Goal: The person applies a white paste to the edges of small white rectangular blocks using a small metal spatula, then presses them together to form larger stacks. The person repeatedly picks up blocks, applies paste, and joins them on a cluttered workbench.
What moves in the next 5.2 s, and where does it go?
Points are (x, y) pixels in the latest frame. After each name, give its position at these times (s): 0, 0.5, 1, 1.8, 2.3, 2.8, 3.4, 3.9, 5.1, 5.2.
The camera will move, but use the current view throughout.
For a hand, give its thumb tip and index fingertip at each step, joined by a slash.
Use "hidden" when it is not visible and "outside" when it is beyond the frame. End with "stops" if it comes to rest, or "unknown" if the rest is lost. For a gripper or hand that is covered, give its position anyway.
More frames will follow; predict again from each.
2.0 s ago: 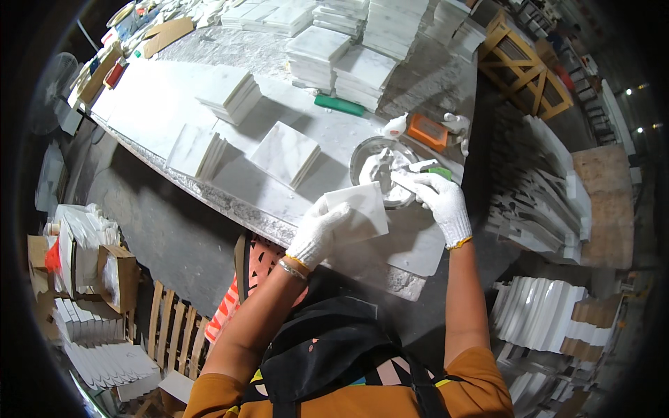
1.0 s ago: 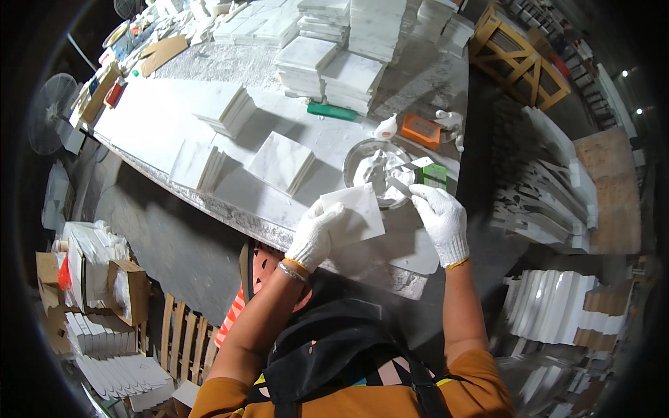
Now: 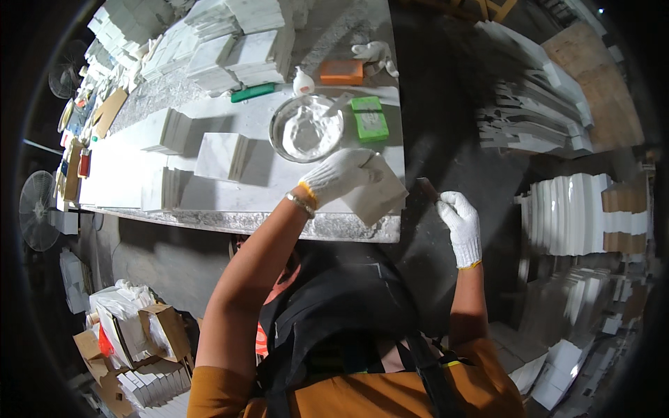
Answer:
white square marble tile: (373, 191) (381, 187) (381, 187) (380, 187) (380, 187) (379, 187) (381, 184) (358, 192) stops
small flat metal scraper blade: (430, 190) (419, 191) (406, 191) (406, 188) (393, 193) (388, 194) (422, 190) (394, 191) (390, 196) (391, 197)
left hand: (375, 175)/(372, 169) (383, 194)/(380, 152) (369, 217)/(363, 166) (370, 218)/(364, 166) (369, 212)/(365, 166) (367, 212)/(364, 165) (386, 213)/(381, 161) (358, 223)/(347, 176) (363, 220)/(354, 180) (364, 220)/(354, 180)
right hand: (440, 204)/(439, 198) (437, 201)/(433, 190) (422, 202)/(420, 190) (424, 201)/(420, 187) (410, 207)/(407, 194) (405, 206)/(402, 195) (429, 208)/(428, 199) (405, 205)/(408, 195) (400, 214)/(400, 202) (400, 214)/(399, 202)

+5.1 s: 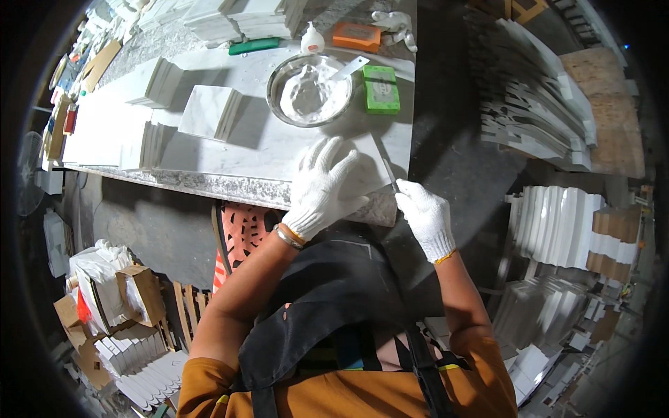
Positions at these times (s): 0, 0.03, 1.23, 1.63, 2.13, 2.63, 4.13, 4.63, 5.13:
white square marble tile: (361, 167) (362, 168) (355, 165) (351, 145) (365, 161) stops
small flat metal scraper blade: (391, 176) (392, 176) (427, 167) (423, 156) (362, 155) (378, 163) (377, 148) (397, 150) (340, 166)
left hand: (359, 197)/(355, 153) (359, 197)/(355, 153) (352, 190)/(352, 148) (343, 156)/(346, 136) (349, 170)/(352, 154) (351, 171)/(355, 157) (357, 174)/(359, 155) (358, 173)/(359, 157) (351, 173)/(352, 158)
right hand: (399, 196)/(401, 183) (399, 196)/(400, 183) (429, 190)/(429, 178) (437, 169)/(434, 169) (392, 154)/(379, 137) (414, 165)/(392, 151) (395, 174)/(394, 152) (414, 175)/(414, 155) (364, 189)/(364, 164)

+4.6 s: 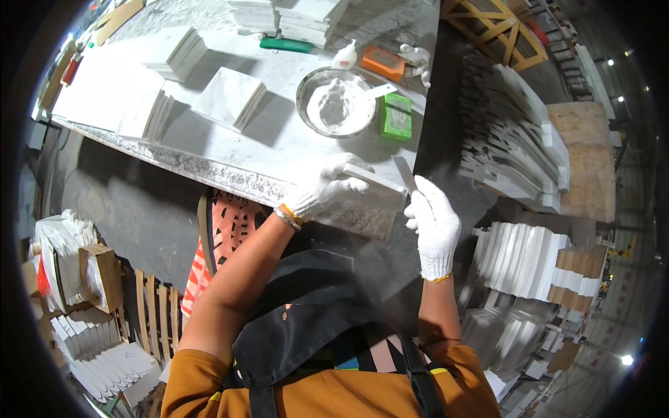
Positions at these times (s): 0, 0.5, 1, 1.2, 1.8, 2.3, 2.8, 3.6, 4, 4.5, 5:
small flat metal scraper blade: (405, 173) (353, 179) (371, 169) (382, 170) (420, 184) (422, 198) (392, 182) (392, 209) (391, 205) (378, 204) (414, 189)
left hand: (364, 188)/(366, 174) (357, 187)/(359, 174) (361, 190)/(364, 176) (360, 188)/(364, 173) (367, 176)/(367, 165) (387, 181)/(405, 156) (361, 215)/(371, 165) (364, 211)/(372, 166) (364, 209)/(372, 166) (366, 212)/(371, 165) (362, 205)/(371, 162)
right hand: (416, 197)/(418, 180) (373, 203)/(376, 181) (378, 196)/(383, 177) (387, 196)/(392, 176) (422, 209)/(426, 189) (430, 213)/(428, 202) (405, 195)/(401, 182) (406, 216)/(402, 201) (403, 217)/(401, 203) (389, 218)/(388, 202) (414, 210)/(421, 193)

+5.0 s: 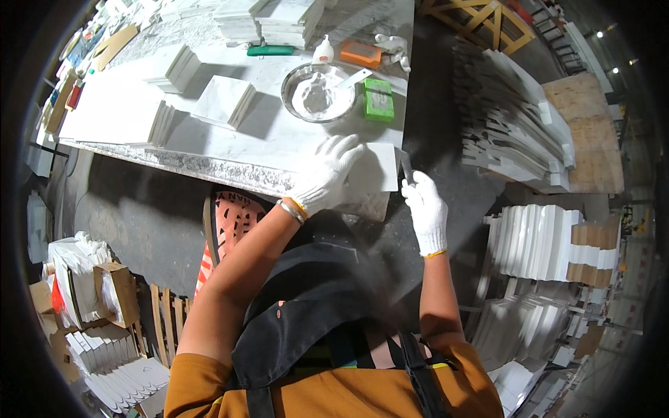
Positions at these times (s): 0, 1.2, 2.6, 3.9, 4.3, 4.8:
white square marble tile: (370, 168) (372, 166) (372, 166) (351, 207) (349, 212) (341, 224)
small flat metal scraper blade: (407, 168) (439, 200) (333, 103) (328, 114) stops
left hand: (358, 189)/(360, 146) (403, 235)/(406, 215) (310, 216)/(304, 193) (341, 218)/(340, 203) (332, 222)/(334, 209) (324, 221)/(334, 209)
right hand: (410, 189)/(415, 172) (437, 220)/(438, 206) (358, 114)/(363, 103) (361, 224)/(358, 188) (388, 222)/(388, 207) (383, 215)/(359, 182)

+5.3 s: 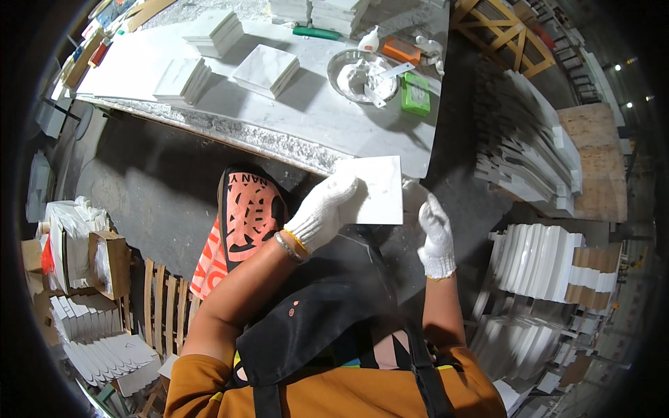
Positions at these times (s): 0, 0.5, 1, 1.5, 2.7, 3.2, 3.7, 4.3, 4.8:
white square marble tile: (369, 190) (367, 190) (376, 189) (382, 193) (394, 196) (386, 215) (394, 231) (387, 225) (385, 222)
left hand: (355, 180)/(364, 172) (350, 179)/(359, 173) (355, 177)/(374, 172) (362, 189)/(377, 175) (378, 213)/(387, 209) (371, 212)/(382, 210) (377, 228)/(387, 225) (371, 217)/(382, 212) (365, 216)/(374, 218)
right hand: (421, 204)/(413, 186) (394, 214)/(393, 191) (367, 224)/(415, 174) (437, 195)/(451, 174) (405, 219)/(401, 209) (411, 216)/(411, 202) (446, 188)/(429, 187) (428, 211)/(411, 207) (408, 222)/(407, 208)

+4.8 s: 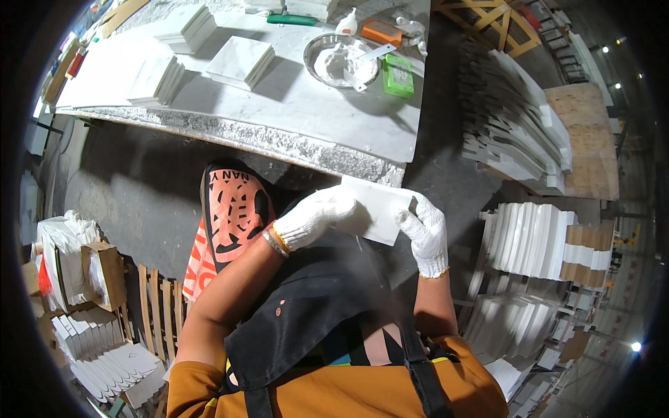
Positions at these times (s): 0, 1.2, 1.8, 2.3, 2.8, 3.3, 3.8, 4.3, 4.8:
white square marble tile: (372, 210) (383, 184) (389, 158) (398, 150) stops
green sanding block: (398, 76) (398, 76) (398, 76) (398, 76) (399, 75) (433, 168) (429, 160) (429, 156) (429, 167)
left hand: (350, 206)/(360, 207) (346, 184)/(360, 188) (369, 150)/(367, 135) (397, 178)/(404, 130) (392, 181)/(397, 126) (390, 178)/(398, 133) stops
right hand: (395, 209)/(394, 195) (406, 192)/(400, 180) (412, 176)/(403, 179) (422, 175)/(424, 181) (387, 89)/(401, 69) (441, 181)/(439, 156) (428, 168)/(433, 149) (430, 165)/(433, 147) (425, 179)/(438, 158)

